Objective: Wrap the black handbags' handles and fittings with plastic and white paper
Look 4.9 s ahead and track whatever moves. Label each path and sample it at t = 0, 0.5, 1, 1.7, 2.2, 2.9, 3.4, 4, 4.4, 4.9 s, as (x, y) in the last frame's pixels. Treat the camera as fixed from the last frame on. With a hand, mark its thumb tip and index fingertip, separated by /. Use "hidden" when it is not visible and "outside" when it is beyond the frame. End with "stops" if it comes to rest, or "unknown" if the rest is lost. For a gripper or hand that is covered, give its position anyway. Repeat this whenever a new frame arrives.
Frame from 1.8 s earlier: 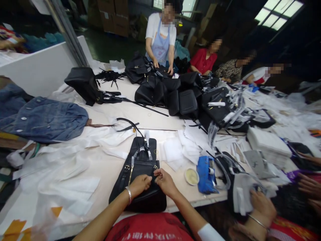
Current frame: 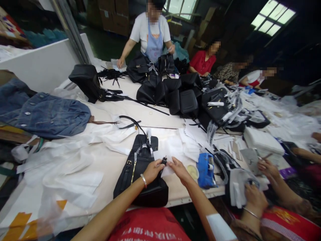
black handbag with gold zipper: (141, 173) (145, 172) (147, 170) (148, 169) (149, 170) (150, 171) (151, 170) (151, 169) (152, 168) (154, 170)
white wrapping paper sheet: (166, 168) (159, 166) (161, 162) (160, 158) (162, 156) (167, 162) (170, 162) (172, 161) (173, 161) (178, 164)
left hand: (165, 165)/(166, 164) (160, 162)/(161, 156) (162, 159)/(151, 148) (164, 158)/(162, 155) (166, 157)/(165, 155) (169, 158)/(168, 154) (175, 160)/(174, 159) (176, 161)/(175, 157) (176, 163)/(175, 158) (177, 166)/(180, 162)
right hand: (170, 161)/(168, 157) (162, 168)/(159, 162) (167, 161)/(160, 159) (165, 164)/(162, 160) (166, 163)/(164, 158) (171, 160)/(167, 157) (171, 158)/(170, 156) (176, 157)/(175, 159) (177, 158)/(177, 161) (182, 158)/(178, 162)

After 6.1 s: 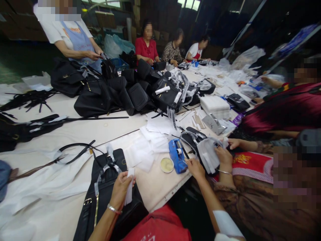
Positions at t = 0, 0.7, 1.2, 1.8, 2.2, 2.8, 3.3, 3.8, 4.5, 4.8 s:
black handbag with gold zipper: (109, 198) (108, 204) (105, 206) (98, 210) (96, 213) (97, 205) (101, 200) (100, 206) (95, 210) (94, 213)
white wrapping paper sheet: (129, 184) (129, 187) (127, 187) (124, 192) (125, 189) (124, 187) (126, 182) (125, 187) (123, 186) (122, 187)
piece of clear tape: hidden (187, 165) (179, 172) (167, 182) (128, 178) (129, 172) (132, 169) (127, 173) hidden hidden
left hand: (133, 175)/(131, 173) (133, 178)/(130, 175) (130, 179)/(129, 177) (127, 178)/(124, 179) (130, 178)/(128, 177) (125, 177)/(126, 177) (127, 174)/(128, 173) (123, 183)/(130, 184) (122, 186)/(128, 183) (125, 186)/(127, 189)
right hand: (186, 160)/(188, 163) (188, 167)/(189, 170) unknown

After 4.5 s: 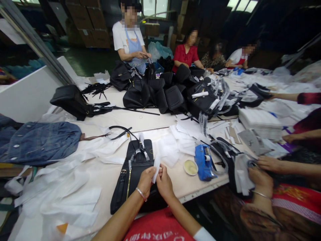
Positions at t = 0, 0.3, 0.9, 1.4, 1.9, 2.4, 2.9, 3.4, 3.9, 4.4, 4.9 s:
black handbag with gold zipper: (135, 178) (135, 180) (143, 178) (145, 179) (142, 182) (147, 177) (146, 179) (145, 178) (139, 183) (139, 179) (141, 172)
piece of clear tape: hidden hidden hidden hidden hidden hidden (214, 168) (214, 181) (168, 174) (162, 170) (163, 170)
left hand: (158, 168)/(161, 168) (159, 169)/(159, 172) (163, 168)/(162, 173) (164, 168)/(163, 172) (163, 169)/(162, 171) (165, 170)/(163, 172) (164, 170)/(163, 172) (164, 170)/(163, 171) (162, 169)/(161, 174) (163, 176)/(163, 172) (162, 166)/(163, 172)
right hand: (158, 174)/(159, 166) (157, 181)/(160, 165) (161, 158)/(162, 162) (166, 168)/(163, 165) (161, 174)/(161, 170) (217, 169)/(217, 171) (216, 171)/(216, 176) (217, 183)/(216, 186) (174, 173)/(171, 174) (164, 172)/(163, 168) (165, 169)/(166, 166)

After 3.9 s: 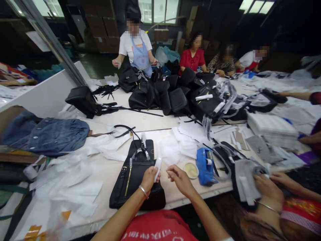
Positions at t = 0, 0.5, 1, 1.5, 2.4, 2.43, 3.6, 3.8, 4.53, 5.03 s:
black handbag with gold zipper: (137, 178) (138, 174) (140, 168) (144, 165) (142, 167) (142, 167) (146, 166) (145, 167) (136, 173) (135, 174)
piece of clear tape: (166, 172) (160, 168) (161, 168) (165, 166) (164, 167) (164, 167) hidden hidden hidden hidden
left hand: (160, 167)/(160, 172) (161, 174)/(161, 171) (161, 164)/(161, 170) (165, 165)/(164, 168) (164, 166)/(164, 167) (164, 166)/(164, 167) (161, 163)/(164, 164) (160, 163)/(164, 164) (160, 167)/(160, 169) (152, 166)/(151, 173)
right hand: (171, 171)/(169, 172) (163, 171)/(161, 166) (163, 167)/(165, 164) (166, 165)/(167, 161) (165, 168)/(166, 165) (165, 168)/(166, 165) (162, 166)/(163, 165) (161, 166)/(161, 166) (163, 167)/(161, 167) (153, 166)/(154, 170)

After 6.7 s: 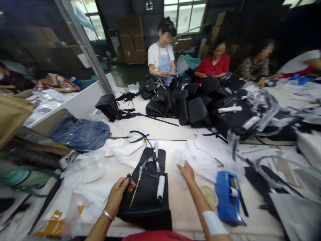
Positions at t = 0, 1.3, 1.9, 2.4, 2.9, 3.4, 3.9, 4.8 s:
black handbag with gold zipper: (147, 189) (126, 193) (126, 193) (139, 173) (126, 196) (128, 191) stops
white wrapping paper sheet: (181, 165) (123, 184) (124, 182) (125, 178) (127, 185) (128, 182) (130, 179) (133, 176)
left hand: (130, 180)/(132, 181) (113, 181)/(123, 177) (119, 177)/(126, 172) (125, 175)/(129, 172) (121, 175)/(127, 171) (123, 176)/(129, 171) (125, 178)/(132, 177) (127, 179)/(131, 171)
right hand: (180, 162)/(180, 162) (121, 189)/(123, 180) (124, 172)/(124, 170) (128, 172)/(126, 170) (124, 174)/(125, 172) (126, 172)/(128, 172) (127, 174)/(130, 173) (132, 174)/(133, 178)

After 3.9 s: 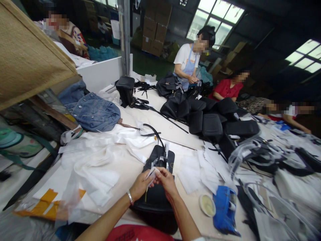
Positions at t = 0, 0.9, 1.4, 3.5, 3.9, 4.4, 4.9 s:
black handbag with gold zipper: (155, 190) (156, 188) (154, 187) (163, 190) (159, 193) (157, 188) (156, 187)
white wrapping paper sheet: (151, 176) (154, 173) (158, 175) (154, 182) (152, 183) (149, 180) (146, 178)
piece of clear tape: hidden hidden hidden (232, 240) (159, 175) (156, 172) (155, 168)
left hand: (154, 175)/(157, 175) (154, 177)/(157, 169) (154, 180)/(157, 167) (161, 177)/(159, 180) (158, 176)/(157, 179) (154, 172)/(155, 175) (151, 170)/(153, 169)
right hand: (157, 172)/(155, 170) (159, 172)/(158, 176) (162, 174)/(160, 180) (231, 234)/(228, 238) (162, 177)/(159, 176) (158, 173)/(160, 167) (158, 169)/(159, 166)

